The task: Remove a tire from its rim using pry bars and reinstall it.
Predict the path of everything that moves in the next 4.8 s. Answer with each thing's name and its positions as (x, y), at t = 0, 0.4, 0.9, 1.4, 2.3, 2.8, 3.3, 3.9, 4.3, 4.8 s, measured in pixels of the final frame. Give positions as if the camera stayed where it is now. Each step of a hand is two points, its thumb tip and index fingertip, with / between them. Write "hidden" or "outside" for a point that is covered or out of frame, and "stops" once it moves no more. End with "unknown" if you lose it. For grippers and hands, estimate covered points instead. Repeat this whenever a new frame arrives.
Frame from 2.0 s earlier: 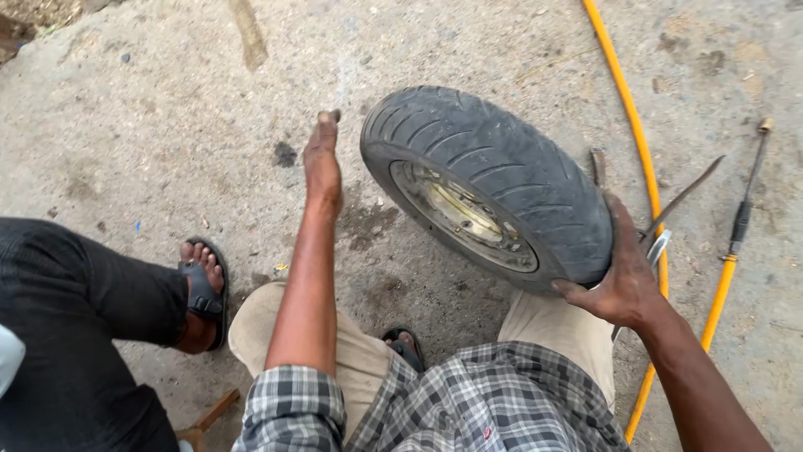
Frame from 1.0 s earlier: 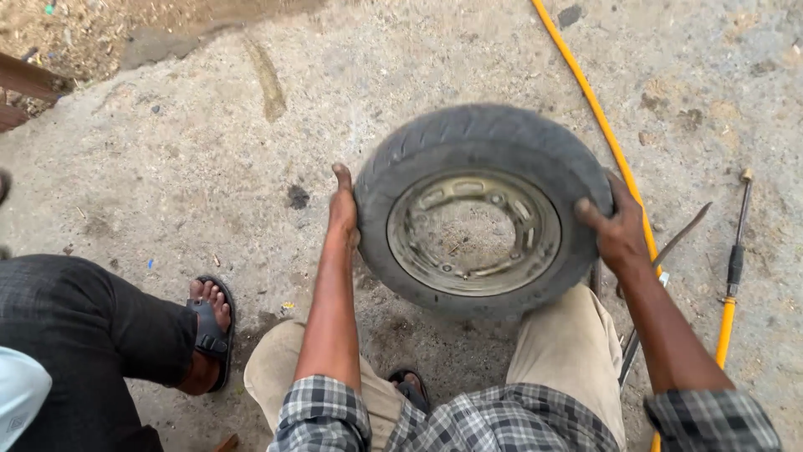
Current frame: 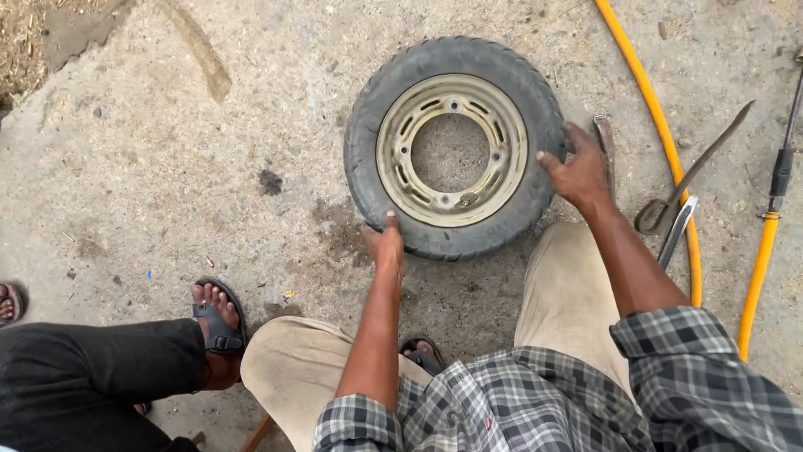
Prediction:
small yellow-handled valve tool: hidden hidden (647, 297) (687, 283) (481, 216) hidden hidden hidden hidden hidden
left hand: (394, 212)/(374, 214) (445, 207)/(409, 189) (462, 210)/(419, 194) (459, 215)/(427, 197) (444, 219)/(415, 204) (445, 218)/(417, 204) (448, 217)/(421, 204) (448, 215)/(423, 200) (450, 211)/(423, 196) (450, 203)/(422, 187)
right hand: (538, 159)/(569, 123) (635, 290)/(647, 283) (665, 315)/(671, 310) (676, 290)/(684, 287) (476, 219)/(478, 214) (467, 221)/(483, 225) (483, 222)/(476, 221) (464, 212)/(454, 216) (483, 213)/(475, 210) (470, 198)/(479, 199)

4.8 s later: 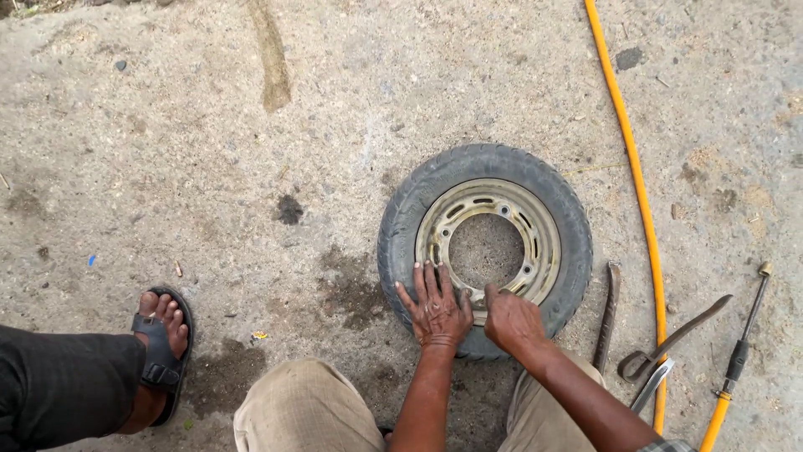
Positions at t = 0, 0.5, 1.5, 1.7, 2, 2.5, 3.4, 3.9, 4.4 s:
left hand: (466, 291)/(440, 264) (467, 288)/(450, 260) (471, 285)/(468, 281) (474, 292)/(470, 284) (473, 294)/(471, 285) (476, 293)/(468, 284) (475, 297)/(471, 286) stops
right hand: (491, 295)/(498, 298) (484, 298)/(479, 282) (469, 287)/(472, 274) (476, 290)/(476, 275) (480, 287)/(481, 273) (471, 291)/(473, 273) (477, 296)/(475, 278) stops

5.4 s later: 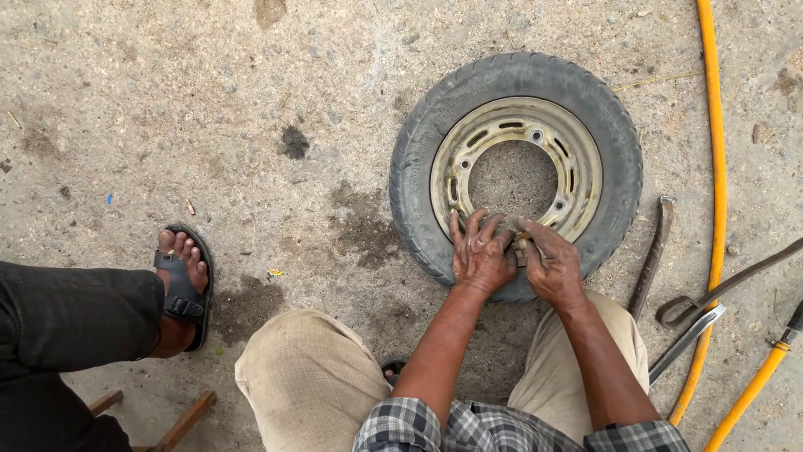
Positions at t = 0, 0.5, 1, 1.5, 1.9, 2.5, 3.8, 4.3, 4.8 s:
scooter wheel (gray tire on cream metal rim): (516, 177) (516, 177) (516, 177) (515, 183) (486, 142) (475, 142) (492, 210) (502, 131) (496, 101)
small yellow-handled valve tool: (522, 241) (573, 241) (561, 270) (565, 281) (486, 227) hidden (651, 359) stops
left hand: (510, 252)/(510, 239) (510, 252)/(511, 244) (495, 245)/(501, 223) (516, 247)/(497, 224) (466, 176)/(460, 148) (459, 200)/(445, 181) (503, 129)/(481, 77) (510, 102)/(492, 59) (502, 102)/(486, 63)
right hand: (521, 242)/(520, 220) (582, 244)/(591, 223) (576, 270)/(577, 261) (586, 282)/(585, 273) (515, 246)/(514, 234) (512, 253)/(515, 248) (560, 175)/(598, 158) (531, 144)/(564, 121) (522, 149)/(552, 123)

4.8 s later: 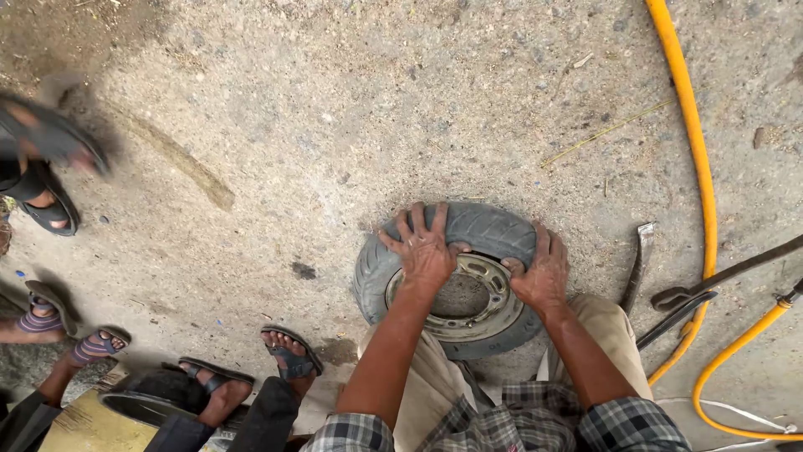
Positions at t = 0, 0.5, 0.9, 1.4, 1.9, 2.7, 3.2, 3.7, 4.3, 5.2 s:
scooter wheel (gray tire on cream metal rim): (453, 284) (447, 294) (455, 324) (479, 353) (495, 332) (505, 325) (496, 314) (506, 322) (507, 311) (535, 337)
left hand: (469, 248)/(443, 205) (464, 258)/(442, 214) (469, 279)/(445, 232) (468, 387)/(414, 368) (479, 382)/(424, 379) (483, 372)/(436, 368) (474, 372)/(422, 369) (474, 370)/(430, 362) (470, 369)/(418, 360) (461, 346)/(424, 328)
right hand: (508, 262)/(538, 220) (499, 270)/(532, 231) (509, 289)/(542, 253) (499, 405)/(502, 371) (501, 400)/(509, 352) (507, 391)/(506, 349) (490, 381)/(492, 343) (492, 396)/(491, 342) (487, 365)/(488, 338) (466, 348)/(488, 309)

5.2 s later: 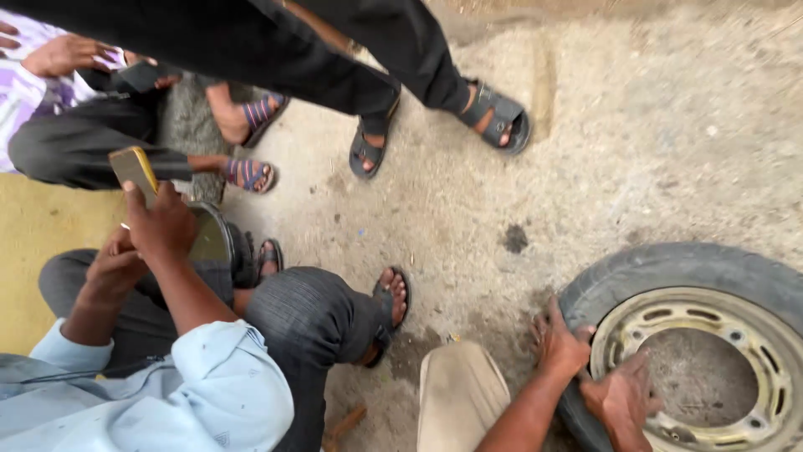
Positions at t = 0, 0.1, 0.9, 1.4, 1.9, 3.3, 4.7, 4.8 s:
scooter wheel (gray tire on cream metal rim): (696, 370) (698, 355) (662, 351) (664, 348) (653, 349) (652, 357) (623, 349) (618, 350)
left hand: (593, 327)/(549, 294) (594, 309)/(551, 276) (598, 413)/(518, 365) (615, 432)/(533, 397) (609, 434)/(530, 401) (611, 449)/(536, 436) (645, 447)/(623, 387) (658, 394)/(625, 354)
right hand: (570, 353)/(629, 326) (577, 354)/(638, 333) outside/(683, 395) outside/(664, 394) (721, 430)/outside outside/(646, 408) (666, 448)/(706, 382) (672, 412)/(738, 371)

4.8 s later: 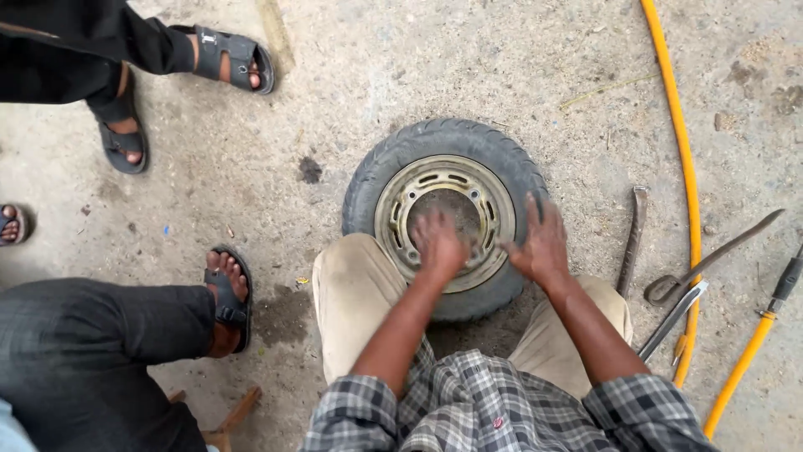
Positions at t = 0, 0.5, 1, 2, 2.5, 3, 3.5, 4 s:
scooter wheel (gray tire on cream metal rim): (445, 220) (437, 182) (447, 183) (442, 183) (445, 183) (444, 191) (437, 187) (407, 184)
left hand: (481, 241)/(453, 220) (460, 124)/(453, 84) (457, 131)/(457, 93) (413, 152)/(402, 121) (409, 165)/(388, 134) (419, 166)/(399, 137) (448, 141)/(444, 111) (470, 150)/(477, 109)
right hand: (495, 251)/(529, 196) (477, 145)/(511, 114) (481, 142)/(512, 112) (470, 145)/(496, 117) (445, 147)/(453, 110) (457, 153)/(470, 118) (476, 159)/(504, 134) (478, 200)/(510, 194)

